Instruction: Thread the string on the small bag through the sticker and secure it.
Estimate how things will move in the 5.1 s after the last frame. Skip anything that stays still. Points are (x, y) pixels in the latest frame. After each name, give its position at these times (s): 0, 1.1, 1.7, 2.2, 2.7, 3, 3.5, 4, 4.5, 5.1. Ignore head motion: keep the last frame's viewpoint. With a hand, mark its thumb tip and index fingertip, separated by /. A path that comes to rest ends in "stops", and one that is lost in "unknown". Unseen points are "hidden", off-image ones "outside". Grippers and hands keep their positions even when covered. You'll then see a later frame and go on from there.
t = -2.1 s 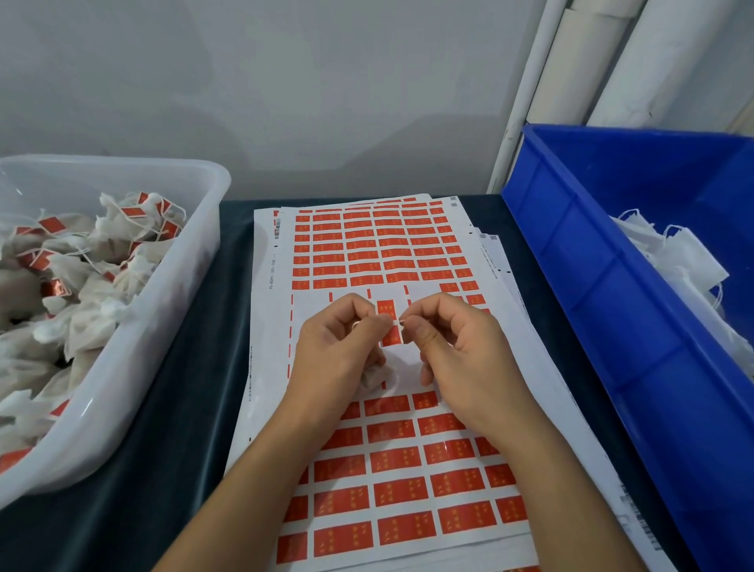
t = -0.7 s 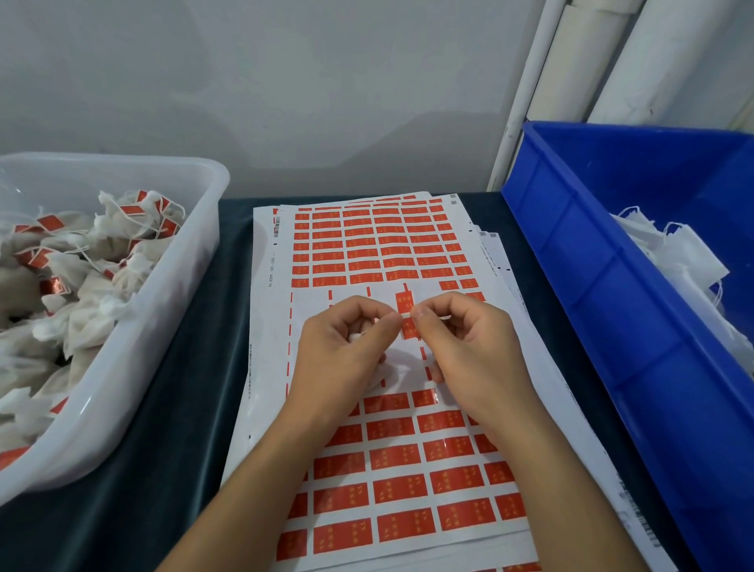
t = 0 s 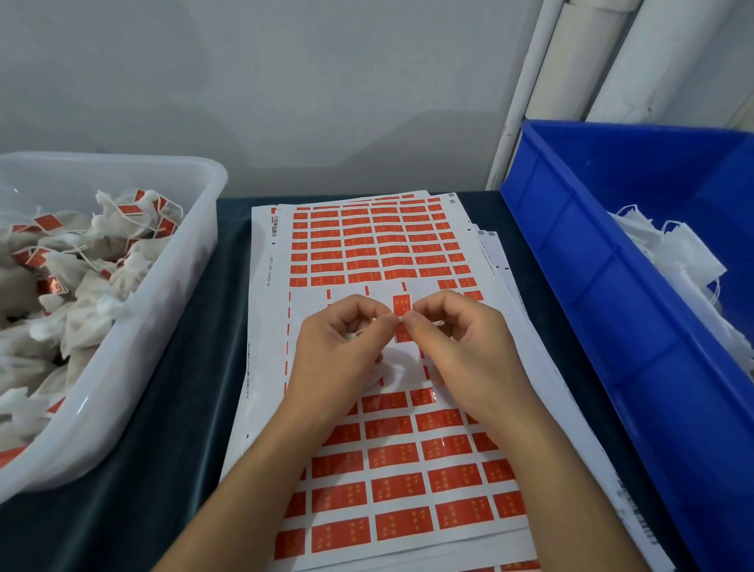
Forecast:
small white drawstring bag: (377, 372) (367, 337) (362, 360) (362, 360) (368, 361) (368, 365) (368, 366) stops
red sticker: (402, 316) hidden (389, 319) (381, 318) (386, 310) (394, 310) (406, 317) (406, 320) stops
left hand: (390, 312)/(398, 322) (400, 315)/(400, 303) (366, 313)/(385, 303) (363, 308)/(384, 307) (381, 307)/(366, 316) (387, 307)/(394, 299) (400, 311)/(400, 306) (398, 311)/(401, 312) stops
right hand: (407, 313)/(407, 316) (424, 312)/(418, 301) (388, 336)/(388, 309) (405, 319)/(406, 325) (407, 315)/(406, 324) (414, 309)/(410, 317) (423, 302)/(419, 303) stops

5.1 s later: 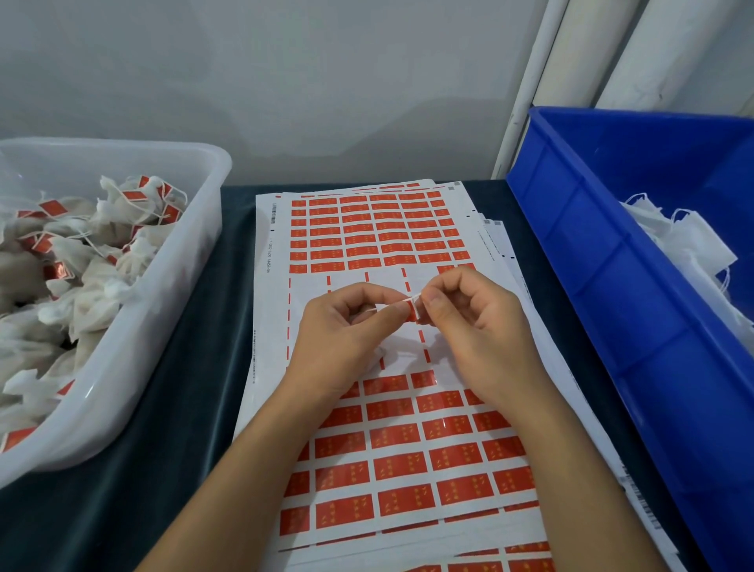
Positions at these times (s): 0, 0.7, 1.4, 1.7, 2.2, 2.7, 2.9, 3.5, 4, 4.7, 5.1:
small white drawstring bag: (375, 359) (371, 359) (381, 355) (379, 357) hidden hidden hidden (380, 357) (381, 355) (382, 352) (370, 321)
red sticker: (411, 310) (405, 310) (411, 312) (413, 317) (412, 318) (409, 320) (411, 321) (416, 316) (411, 322) (433, 295) (393, 277)
left hand: (400, 300)/(405, 304) (391, 298)/(399, 310) (397, 295)/(405, 310) (401, 298)/(411, 313) (403, 301)/(411, 312) (402, 304)/(412, 314) (402, 304)/(411, 316) (399, 303)/(407, 315) (398, 304)/(408, 317) (400, 305)/(400, 306) (377, 267)/(367, 274)
right hand: (426, 290)/(421, 294) (406, 312)/(416, 285) (406, 320)/(405, 285) (417, 300)/(412, 306) (415, 302)/(414, 307) (412, 304)/(412, 310) (410, 305)/(412, 315) (421, 295)/(408, 307) (414, 306)/(407, 316) (437, 285)/(432, 292) (386, 281)/(387, 270)

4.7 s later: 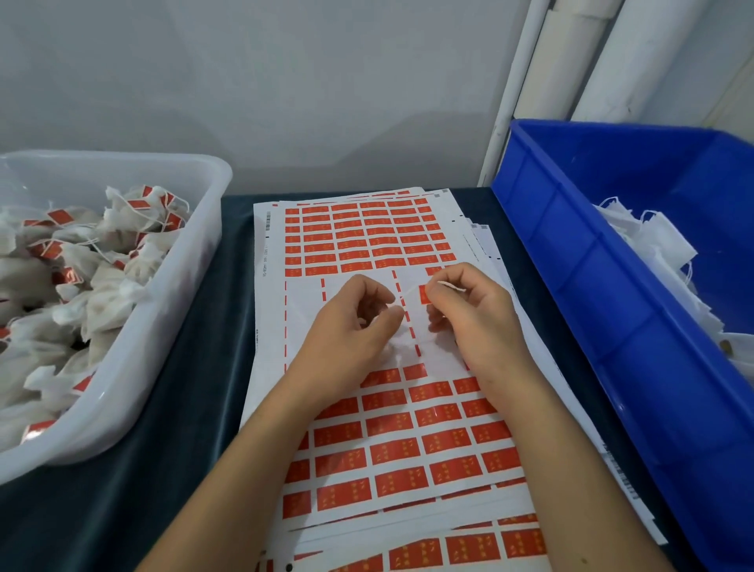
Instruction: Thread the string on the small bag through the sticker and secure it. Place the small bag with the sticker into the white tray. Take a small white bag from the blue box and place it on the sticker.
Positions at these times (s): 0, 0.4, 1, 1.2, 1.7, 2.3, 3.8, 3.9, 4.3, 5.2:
small white drawstring bag: (379, 348) (367, 318) (139, 255) (131, 258) (166, 250) (143, 255) stops
red sticker: (425, 294) (387, 277) hidden hidden hidden (161, 238) stops
small white drawstring bag: (663, 242) (663, 242) (663, 242) (663, 242) (663, 242) (663, 242) hidden hidden (671, 238) (692, 208)
left hand: (395, 302)/(395, 302) (375, 266)/(365, 272) (94, 236)/(85, 247) (78, 236)/(76, 240) (98, 261)/(121, 251) (426, 332)/(424, 302) (437, 361)/(437, 331) stops
right hand: (429, 283)/(425, 289) (382, 278)/(383, 269) (125, 266)/(87, 217) (109, 261)/(80, 229) (133, 278)/(124, 214) (397, 328)/(405, 306) (679, 230)/(689, 216) (676, 221)/(678, 203) (657, 261)/(670, 243) (689, 178)/(667, 136)

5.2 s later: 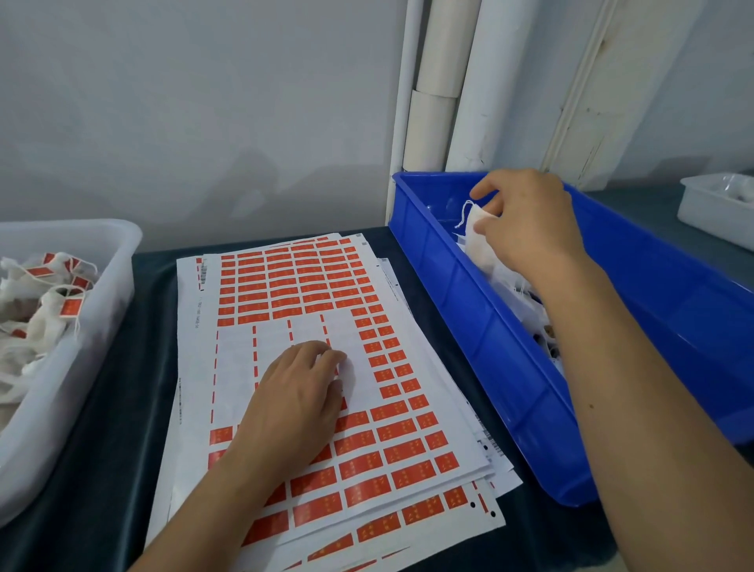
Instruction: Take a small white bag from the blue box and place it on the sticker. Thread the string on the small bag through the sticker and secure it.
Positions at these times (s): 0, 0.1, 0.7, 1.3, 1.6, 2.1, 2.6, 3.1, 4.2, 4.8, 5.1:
small white drawstring bag: (481, 239) (465, 224) (294, 345) (291, 339) (302, 347) (315, 357) (303, 349) (292, 342) (290, 333) stops
left hand: (344, 374)/(345, 348) (344, 375)/(345, 347) (300, 333)/(304, 351) (311, 333)/(322, 345) (315, 326)/(328, 347) (326, 341)/(329, 378) (319, 334)/(324, 357) (314, 332)/(326, 343) (327, 343)/(328, 342) (327, 340)/(331, 341) (316, 330)/(331, 333)
right hand: (493, 217)/(475, 190) (481, 201)/(463, 177) (284, 320)/(275, 305) (290, 305)/(290, 299) (311, 299)/(305, 299) (372, 286)/(363, 287) (352, 287)/(351, 278) (298, 313)/(297, 319) (310, 305)/(302, 315) stops

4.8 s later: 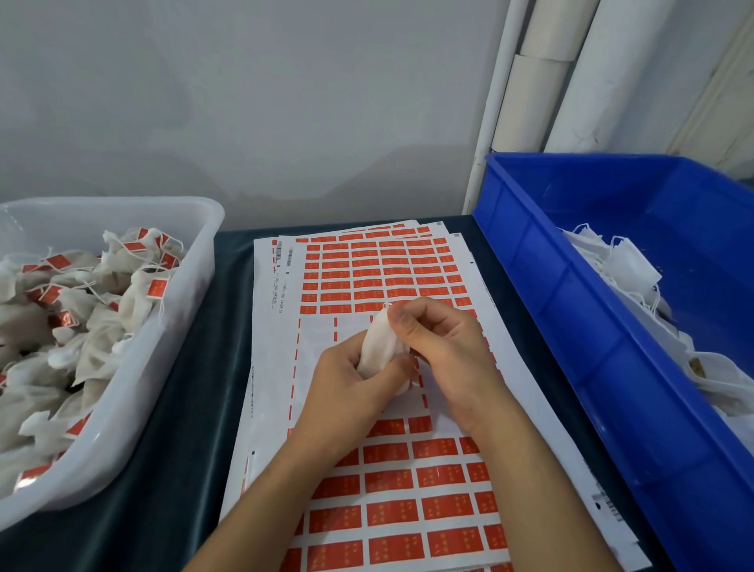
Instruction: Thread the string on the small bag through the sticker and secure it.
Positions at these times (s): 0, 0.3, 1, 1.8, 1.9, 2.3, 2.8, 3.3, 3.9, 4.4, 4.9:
small white drawstring bag: (384, 348) (390, 351) (396, 368) (405, 359) (407, 359) (404, 359) (370, 329) (377, 355) stops
left hand: (410, 346)/(416, 349) (401, 336)/(415, 340) (386, 337)/(400, 348) (425, 359)/(420, 362) (426, 354)/(423, 363) (416, 343)/(426, 367) (365, 313)/(391, 314) (401, 336)/(407, 358) (401, 348)/(402, 353) (395, 346)/(399, 358) (392, 344)/(397, 349)
right hand: (396, 310)/(385, 323) (399, 310)/(388, 319) (413, 299)/(398, 305) (452, 284)/(433, 284) (457, 282)/(440, 280) (456, 285)/(442, 291) (408, 299)/(404, 308) (384, 318)/(383, 316) (385, 319)/(381, 317) (386, 319)/(383, 319) (391, 326)/(388, 326)

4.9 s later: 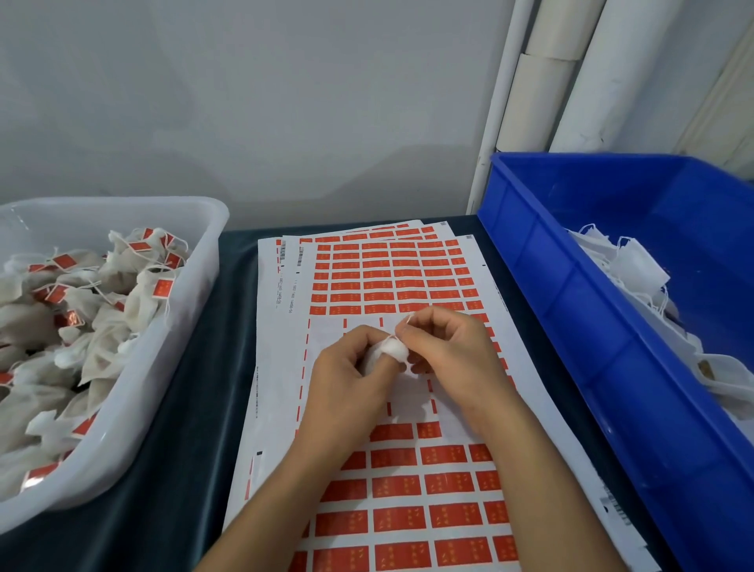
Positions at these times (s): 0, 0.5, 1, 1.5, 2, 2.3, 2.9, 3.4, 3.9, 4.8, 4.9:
small white drawstring bag: (385, 355) (369, 342) (374, 351) (378, 352) (367, 352) (369, 352) (369, 357) (371, 356) (371, 365) (388, 381) (384, 381)
left hand: (397, 345)/(402, 350) (373, 326)/(385, 336) (388, 340)/(398, 356) (387, 333)/(398, 365) (375, 333)/(388, 360) (376, 329)/(391, 360) (374, 316)/(391, 345) (373, 323)/(392, 330) (377, 332)/(398, 336) (412, 342)/(436, 349) (409, 342)/(428, 350)
right hand: (396, 326)/(393, 327) (385, 334)/(378, 341) (388, 328)/(382, 329) (391, 322)/(391, 317) (380, 342)/(380, 326) (383, 341)/(384, 327) (389, 328)/(390, 326) (408, 310)/(405, 313) (426, 303)/(427, 306) (450, 304)/(437, 315) (441, 305)/(429, 315)

